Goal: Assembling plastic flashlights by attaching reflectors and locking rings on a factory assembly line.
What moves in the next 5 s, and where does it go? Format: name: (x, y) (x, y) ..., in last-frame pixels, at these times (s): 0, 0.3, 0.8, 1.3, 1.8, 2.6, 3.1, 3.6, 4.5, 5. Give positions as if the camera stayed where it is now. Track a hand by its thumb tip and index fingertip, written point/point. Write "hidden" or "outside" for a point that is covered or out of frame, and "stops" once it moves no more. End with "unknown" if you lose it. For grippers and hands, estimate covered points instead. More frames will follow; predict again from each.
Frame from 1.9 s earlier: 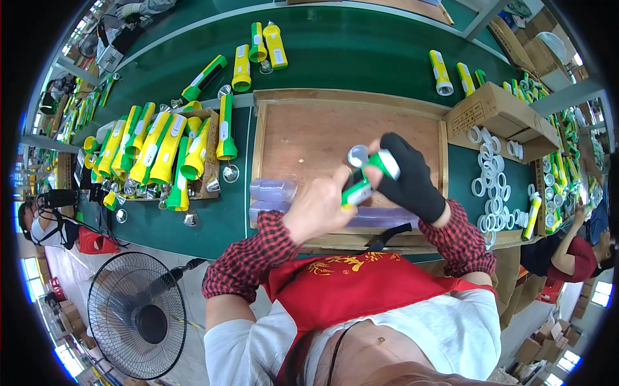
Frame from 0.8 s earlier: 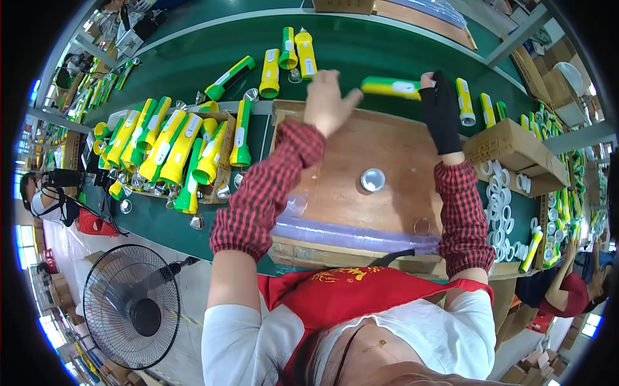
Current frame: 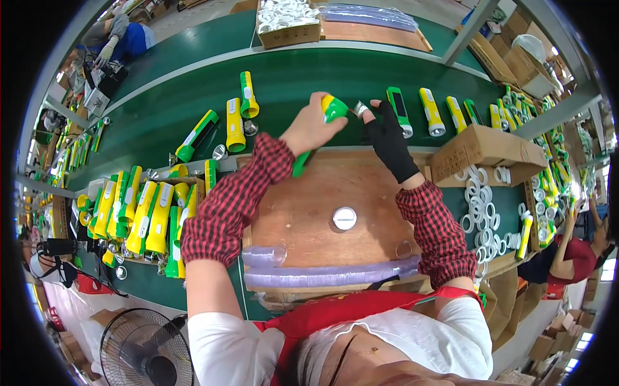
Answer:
green and yellow flashlight: (318, 130) (328, 236) (329, 298) (338, 301) (342, 308) (337, 317) (351, 303) (345, 252) (358, 124) (391, 105)
green and yellow flashlight: (248, 94) (248, 94) (248, 94) (248, 94) (248, 94) (248, 94) (248, 94) (248, 94) (248, 94) (287, 88)
silver reflector: (361, 110) (360, 174) (327, 260) (341, 265) (344, 279) hidden hidden hidden hidden hidden
white locking ring: hidden hidden hidden hidden hidden (344, 301) (367, 261) (365, 232) hidden hidden
left hand: (344, 121)/(324, 98) (350, 194)/(349, 188) (333, 259)/(338, 256) (335, 262)/(348, 259) (351, 281)/(354, 274) (325, 279)/(357, 280) (360, 313)/(363, 303) (349, 263)/(339, 248) (296, 115)/(288, 103) (284, 111)/(299, 97)
right hand: (364, 114)/(371, 106) (372, 177)/(364, 166) (343, 224)/(350, 204) (354, 281)/(345, 262) (460, 224)/(466, 222) (336, 309)/(339, 292) (356, 274)/(362, 252) (347, 246)/(356, 222) (387, 102)/(389, 98) (388, 128)/(394, 119)

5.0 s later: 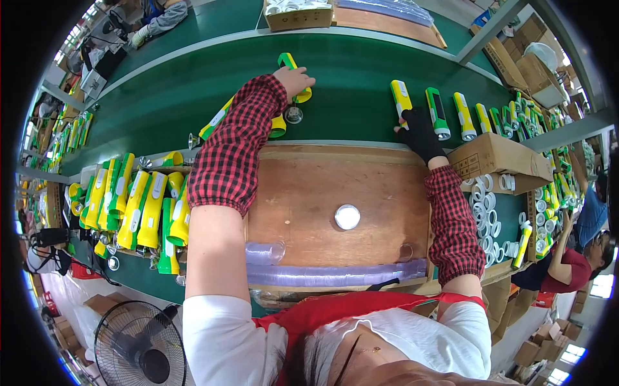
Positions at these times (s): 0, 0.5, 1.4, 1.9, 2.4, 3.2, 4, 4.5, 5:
green and yellow flashlight: (401, 101) (430, 147) stops
green and yellow flashlight: (294, 76) (370, 203) (328, 328) (330, 323) (343, 321) (335, 337) (350, 332) (360, 333) (354, 308)
silver reflector: (294, 115) (384, 152) (349, 218) (331, 250) (329, 259) hidden hidden hidden hidden
white locking ring: hidden hidden hidden hidden hidden (337, 294) (369, 280) (385, 282) (386, 258)
left hand: (287, 99)/(305, 85) (380, 192)/(371, 149) (330, 271)/(341, 260) (326, 268)/(337, 262) (344, 279)/(348, 271) (345, 304)/(355, 284) (353, 327)/(365, 313) (357, 330)/(374, 309) (360, 301)/(362, 285)
right hand: (396, 125)/(403, 116) (394, 149)/(378, 146) (347, 280)/(336, 264) (348, 240)/(350, 216) (438, 222)/(445, 214) (346, 300)/(338, 284) (362, 298)/(361, 275) (378, 294)/(378, 270) (362, 274)/(358, 245)

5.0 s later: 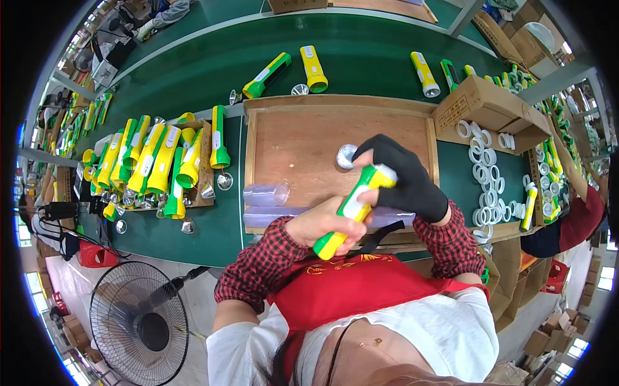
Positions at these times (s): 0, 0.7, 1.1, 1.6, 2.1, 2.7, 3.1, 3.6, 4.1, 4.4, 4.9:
green and yellow flashlight: (354, 210) (351, 133) (381, 48) (360, 82) (365, 112) (403, 61) (419, 69) stops
green and yellow flashlight: (312, 69) (312, 69) (312, 69) (312, 69) (312, 69) (334, 63) (351, 83) (340, 217) (329, 237) (348, 234) (357, 249)
silver reflector: (300, 90) (300, 90) (300, 90) (300, 90) (300, 90) (300, 90) (386, 59) (356, 139) (330, 205) (338, 211) (352, 219)
white locking ring: (386, 173) hidden hidden (393, 84) hidden hidden hidden hidden hidden hidden hidden
left hand: (363, 226)/(366, 216) (363, 159)/(357, 152) (317, 73)/(332, 60) (358, 128)/(355, 119) (353, 149)/(347, 131) (336, 82)/(349, 82) (372, 105)/(373, 76) (354, 186)/(357, 181) (338, 202)/(341, 199) (341, 203)/(351, 197) (355, 221)/(360, 215)
right hand: (363, 191)/(358, 160) (381, 97)/(366, 105) (403, 55)/(407, 51) (396, 94)/(382, 65) (384, 90)/(367, 100) (400, 84)/(410, 75) (390, 85)/(385, 86) (368, 201)/(350, 177) (350, 166)/(355, 144) (356, 218)/(348, 201) (475, 148)/(481, 144)

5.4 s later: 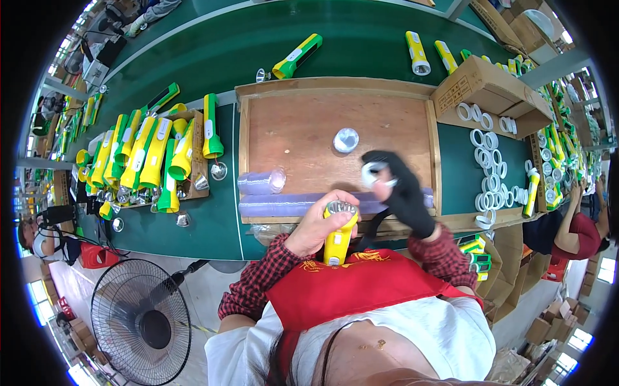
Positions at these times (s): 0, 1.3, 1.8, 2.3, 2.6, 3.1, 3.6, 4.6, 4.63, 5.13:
green and yellow flashlight: (338, 234) (354, 185) (346, 169) (344, 153) (345, 152) (347, 222) (360, 63) (413, 49) stops
green and yellow flashlight: (297, 56) (297, 56) (297, 56) (297, 56) (297, 56) (297, 56) (297, 56) (335, 160) (334, 170) (336, 222)
silver reflector: (263, 75) (263, 75) (263, 75) (263, 75) (263, 75) (263, 75) (263, 75) (353, 96) (356, 105) (335, 191)
white locking ring: (375, 175) (377, 161) (371, 145) (374, 161) (376, 171) (380, 193) hidden hidden hidden hidden
left hand: (349, 212)/(355, 204) (369, 216)/(361, 199) (357, 196)/(348, 176) (359, 183)/(344, 159) (361, 185)/(349, 170) (351, 249)/(367, 235) (322, 83)/(310, 75) (337, 112)/(344, 111) (337, 126)/(344, 125) (345, 187)/(347, 184)
right hand: (377, 187)/(373, 164) (360, 182)/(360, 152) (361, 154)/(360, 139) (371, 120)/(351, 122) (364, 121)/(349, 128) (376, 215)/(367, 187) (394, 49)/(392, 52) (361, 93)/(349, 93) (361, 108)/(350, 104) (352, 155)/(354, 137)

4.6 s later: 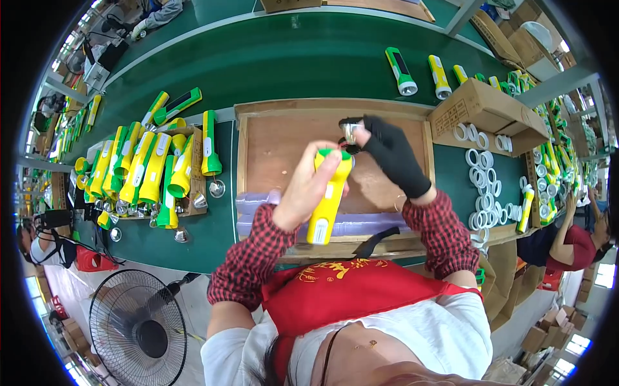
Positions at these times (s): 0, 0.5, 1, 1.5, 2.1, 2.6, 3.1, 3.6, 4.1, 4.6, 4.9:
green and yellow flashlight: (329, 196) (330, 247) (329, 243) (342, 256) (337, 260) (338, 243) (339, 214) (338, 206) (338, 187) (336, 191) (338, 183)
silver reflector: (352, 132) (328, 221) (333, 213) (349, 229) hidden hidden hidden hidden hidden hidden hidden
white locking ring: hidden hidden hidden hidden (341, 228) (351, 213) (359, 176) (361, 177) (362, 169) (364, 162) (363, 163)
left hand: (333, 152)/(340, 150) (340, 210)/(342, 206) (328, 205)/(339, 204) (347, 225)/(351, 220) (350, 238)/(358, 228) (352, 225)/(347, 202) (357, 228)/(348, 206) (343, 218)/(335, 192) (332, 199)/(322, 176) (336, 201)/(327, 185) (331, 196)/(323, 181)
right hand: (357, 135)/(346, 129) (348, 177)/(350, 159) (350, 208)/(345, 191) (463, 160)/(468, 158) (353, 236)/(344, 225) (344, 232)/(347, 210) (353, 194)/(362, 171) (342, 184)/(348, 168) (360, 149)/(349, 161) (350, 164)/(351, 158) (356, 159)/(350, 159)

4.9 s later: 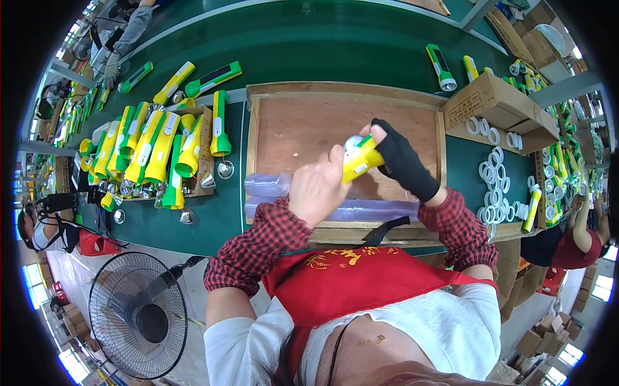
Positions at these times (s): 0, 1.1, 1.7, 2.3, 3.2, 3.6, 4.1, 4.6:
green and yellow flashlight: (354, 164) (349, 195) (349, 160) (351, 187) (341, 180) (339, 186) (343, 184) (353, 171)
white locking ring: (378, 146) (377, 149) (376, 147) (374, 146) (366, 134) (357, 134) hidden hidden
left hand: (344, 179)/(336, 164) (355, 192)/(370, 207) (351, 179)/(345, 158) (364, 200)/(365, 196) (347, 185)/(361, 190) (350, 177)/(364, 185) (359, 199)/(352, 190) (361, 185)/(347, 166)
right hand: (371, 142)/(365, 142) (394, 141)/(357, 142) (368, 121)/(359, 125) (386, 113)/(346, 141) (377, 109)/(345, 130) (364, 120)/(343, 133) (356, 131)/(347, 149) (357, 121)/(353, 138)

